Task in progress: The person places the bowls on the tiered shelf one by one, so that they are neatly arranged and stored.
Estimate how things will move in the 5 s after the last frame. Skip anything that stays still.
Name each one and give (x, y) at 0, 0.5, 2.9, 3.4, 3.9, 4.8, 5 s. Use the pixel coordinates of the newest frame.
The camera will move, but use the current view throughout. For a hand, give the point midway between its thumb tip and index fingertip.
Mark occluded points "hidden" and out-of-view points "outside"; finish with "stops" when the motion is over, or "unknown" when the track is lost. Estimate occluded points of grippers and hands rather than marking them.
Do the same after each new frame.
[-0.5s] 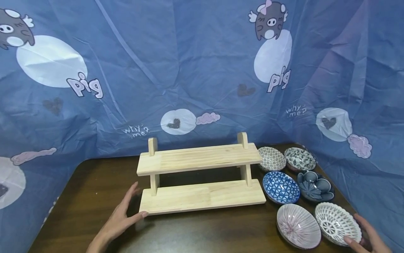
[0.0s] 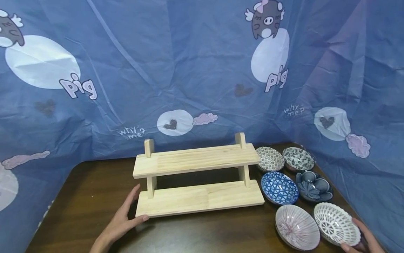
white bowl with black dash pattern: (336, 224) (336, 225) (337, 225) hidden hidden (319, 197) (312, 194)

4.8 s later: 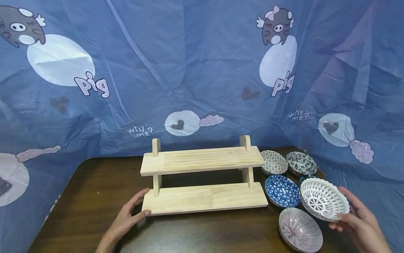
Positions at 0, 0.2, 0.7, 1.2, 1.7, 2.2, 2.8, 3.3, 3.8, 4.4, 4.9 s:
white bowl with black dash pattern: (324, 199) (317, 196) (298, 185) (281, 177) (266, 169) (250, 165) (233, 160) (220, 156) (206, 153) (190, 153) (177, 153)
right hand: (329, 196) (322, 192) (303, 181) (287, 171) (272, 164) (258, 159) (241, 154) (229, 150) (216, 147) (200, 146) (189, 146)

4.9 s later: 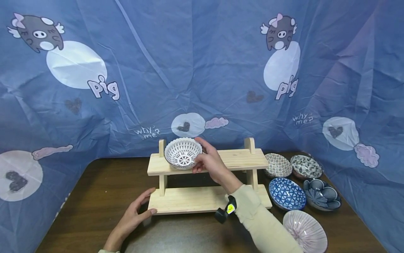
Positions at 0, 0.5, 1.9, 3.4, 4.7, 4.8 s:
white bowl with black dash pattern: (183, 153) (175, 153) (167, 152) stops
right hand: (194, 147) (186, 147) (178, 147) (195, 150) (236, 166) (239, 167)

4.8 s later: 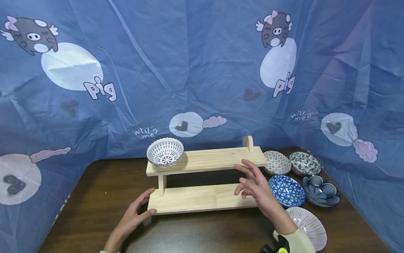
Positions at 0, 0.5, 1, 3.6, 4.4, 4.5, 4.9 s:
right hand: (237, 166) (256, 173) (275, 182) (315, 229) (312, 227) stops

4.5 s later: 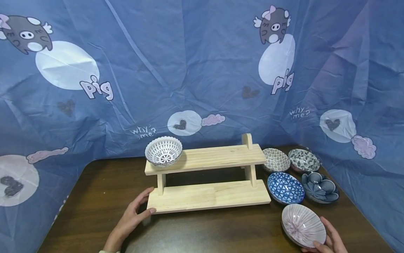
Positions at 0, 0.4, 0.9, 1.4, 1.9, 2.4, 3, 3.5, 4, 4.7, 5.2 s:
pink striped bowl: (304, 226) (304, 226) (305, 226) (305, 225) (301, 216) (293, 203) (278, 187) (267, 177) (252, 166) (232, 157) (222, 154)
right hand: (311, 223) (311, 224) (312, 226) (314, 224) (311, 213) (302, 199) (287, 183) (276, 173) (260, 162) (242, 153) (233, 150)

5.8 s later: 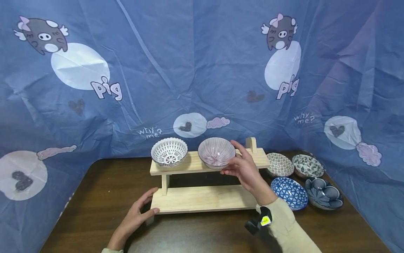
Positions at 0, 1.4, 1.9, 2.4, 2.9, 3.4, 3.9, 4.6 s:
pink striped bowl: (217, 153) (206, 150) stops
right hand: (228, 149) (218, 147) (217, 147) (223, 146) (236, 152) (245, 158) (261, 168) (293, 178)

